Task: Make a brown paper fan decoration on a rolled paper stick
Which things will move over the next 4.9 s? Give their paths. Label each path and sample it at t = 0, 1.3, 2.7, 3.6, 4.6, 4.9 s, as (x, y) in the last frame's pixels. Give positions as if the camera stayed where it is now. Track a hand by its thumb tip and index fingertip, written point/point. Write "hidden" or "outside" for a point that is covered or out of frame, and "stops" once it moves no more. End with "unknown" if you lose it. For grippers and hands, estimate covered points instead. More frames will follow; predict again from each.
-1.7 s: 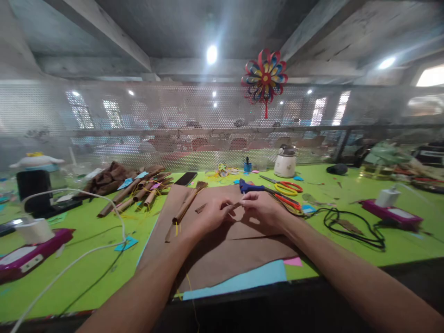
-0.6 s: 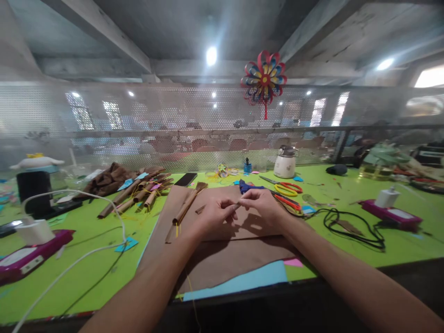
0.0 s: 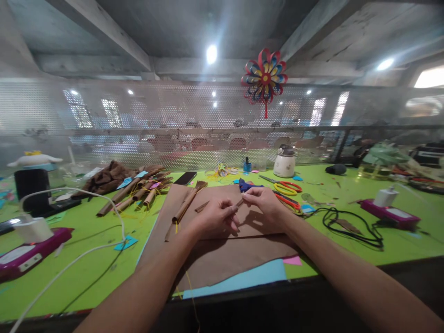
right hand: (242, 196)/(245, 202) (253, 185)/(258, 190) (241, 206)/(241, 204) (237, 205)/(240, 206) (239, 206)/(239, 205) (242, 206)/(237, 196)

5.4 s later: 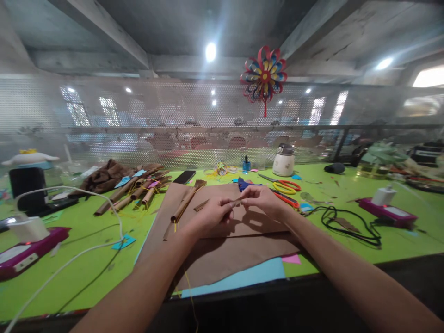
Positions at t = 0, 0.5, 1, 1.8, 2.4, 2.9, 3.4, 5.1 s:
left hand: (238, 205)/(238, 213) (241, 204)/(238, 202) (239, 203)/(232, 203) (239, 200)/(240, 212) stops
right hand: (241, 204)/(242, 200) (244, 201)/(241, 199) (241, 202)/(240, 200) (243, 207)/(241, 205) (246, 203)/(243, 199) (249, 201)/(246, 198) (238, 201)/(241, 204) (243, 194)/(251, 201)

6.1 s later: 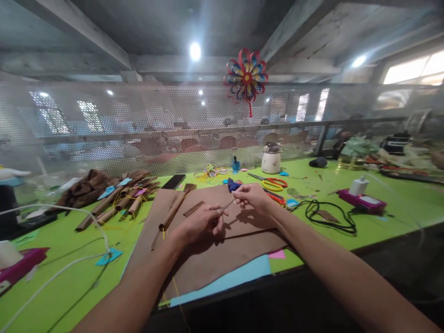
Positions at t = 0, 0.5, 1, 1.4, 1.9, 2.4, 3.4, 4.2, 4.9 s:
right hand: (232, 193)/(237, 198) (223, 203)/(230, 209) (228, 196)/(237, 201) (234, 187)/(230, 191) (225, 201)/(229, 207) (227, 198)/(228, 200) (224, 205)/(230, 211) (225, 207)/(230, 210) (226, 205)/(228, 206)

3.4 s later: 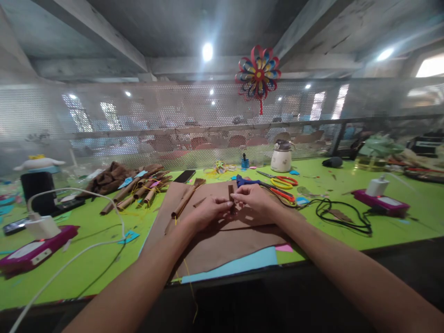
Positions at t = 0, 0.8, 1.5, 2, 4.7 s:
left hand: (235, 205)/(238, 209) (235, 206)/(236, 208) (231, 199)/(232, 196) unknown
right hand: (232, 197)/(238, 203) (232, 199)/(237, 202) (234, 197)/(236, 198) (233, 198)/(234, 197) (234, 202)/(229, 185)

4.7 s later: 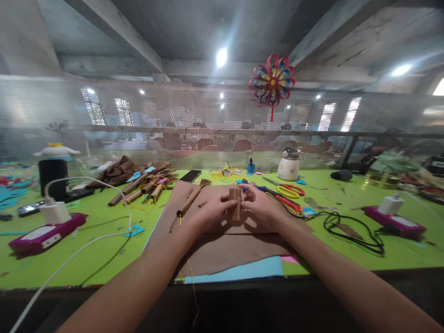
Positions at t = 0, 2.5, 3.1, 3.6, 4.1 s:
pleated brown paper: (235, 203) (234, 192) (239, 194) (239, 194) (238, 201)
right hand: (240, 205)/(237, 188) (242, 194)/(249, 204) (239, 202)/(240, 205) (240, 203)/(244, 207) (240, 210)/(240, 209)

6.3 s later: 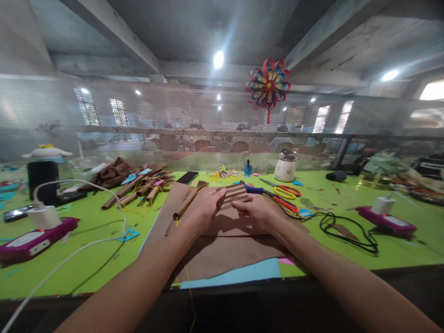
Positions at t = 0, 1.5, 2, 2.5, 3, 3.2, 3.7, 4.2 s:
pleated brown paper: (235, 195) (227, 190) (224, 191) (222, 190) (204, 170) (203, 168) (210, 174) (210, 174)
scissors with yellow and red handles: (282, 190) (282, 190) (281, 188) (279, 188) (241, 192) (228, 204) (231, 209) (232, 209)
right hand: (232, 204)/(239, 209) (242, 191)/(246, 196) (282, 186)/(284, 186) (284, 188)/(284, 185) (230, 190)/(235, 190) (216, 202)/(222, 201) (220, 207)/(224, 201) (221, 207)/(223, 201)

